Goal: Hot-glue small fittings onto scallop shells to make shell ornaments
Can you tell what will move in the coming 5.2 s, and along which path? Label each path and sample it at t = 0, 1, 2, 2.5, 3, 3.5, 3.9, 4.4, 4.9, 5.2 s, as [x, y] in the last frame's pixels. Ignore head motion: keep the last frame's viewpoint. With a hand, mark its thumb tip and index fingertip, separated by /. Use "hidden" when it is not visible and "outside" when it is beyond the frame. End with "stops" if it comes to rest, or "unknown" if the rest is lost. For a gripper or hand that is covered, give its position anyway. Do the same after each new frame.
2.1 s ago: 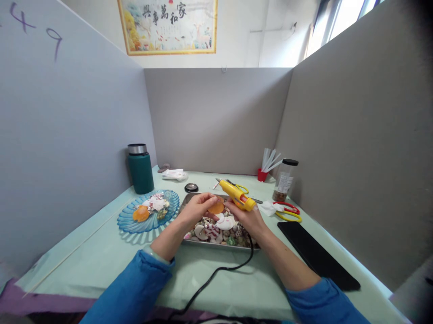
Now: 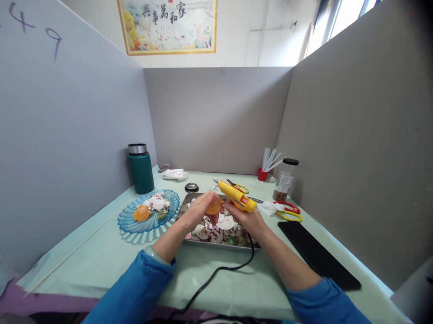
yellow hot glue gun: [235, 195] [234, 196] [228, 202] [227, 202] [229, 200] [218, 219] [218, 224] stops
orange scallop shell: [214, 206] [210, 201] [207, 199] [207, 198] [203, 195] [207, 198] [216, 205] [217, 206] [218, 209] [219, 211]
left hand: [215, 191]/[221, 203] [215, 193]/[214, 195] [212, 193]/[210, 195] [211, 193]/[209, 194] [207, 189]/[204, 190] [210, 189]/[210, 191] [219, 198]/[220, 202] [219, 198]/[218, 200] [218, 199]/[218, 201] [222, 202]/[220, 198]
right hand: [226, 205]/[229, 209] [225, 204]/[226, 205] [222, 208]/[224, 210] [222, 208]/[224, 210] [225, 206]/[226, 208] [218, 225]/[218, 216] [227, 202]/[226, 208] stops

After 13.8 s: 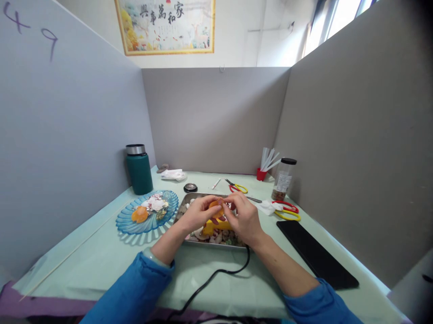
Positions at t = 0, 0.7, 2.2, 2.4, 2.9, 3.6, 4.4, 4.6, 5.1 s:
left hand: [224, 207]/[227, 203] [220, 199]/[222, 199] [221, 201]/[216, 206] [221, 200]/[215, 205] [221, 201]/[222, 201] [159, 201]/[160, 201] [167, 203]/[165, 206] stops
right hand: [226, 206]/[224, 204] [226, 204]/[227, 206] [224, 208]/[224, 213] [223, 209]/[223, 210] [225, 204]/[226, 207] [225, 204]/[226, 209] stops

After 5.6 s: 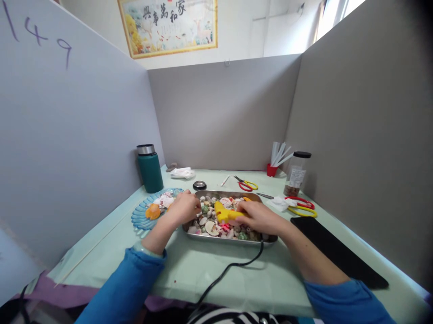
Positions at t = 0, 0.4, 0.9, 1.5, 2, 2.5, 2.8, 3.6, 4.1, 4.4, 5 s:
yellow hot glue gun: [227, 214] [234, 187] [245, 186] [248, 184] [256, 181] [256, 180] [256, 180] [245, 185] [246, 182] [246, 183] [252, 189]
white scallop shell: hidden hidden [237, 219] [237, 219] [237, 219] [236, 220] [237, 215] [232, 207] [231, 204] [232, 204] [223, 200]
left hand: [199, 208]/[199, 212] [199, 211]/[200, 215] [206, 203]/[207, 203] [217, 212]/[220, 215] [235, 220]/[240, 215] [234, 220]/[241, 218] [234, 208]/[238, 206] [234, 201]/[230, 202] [233, 201]/[228, 202] [232, 201]/[228, 203] [223, 201]/[218, 199]
right hand: [235, 218]/[240, 217] [244, 193]/[239, 198] [236, 197]/[236, 197] [240, 197]/[241, 194] [244, 191]/[246, 189] [244, 191]/[246, 189] [244, 191]/[246, 190] [234, 199]/[237, 198] [235, 197]/[237, 195] [236, 197]/[237, 194] [236, 200]/[240, 198]

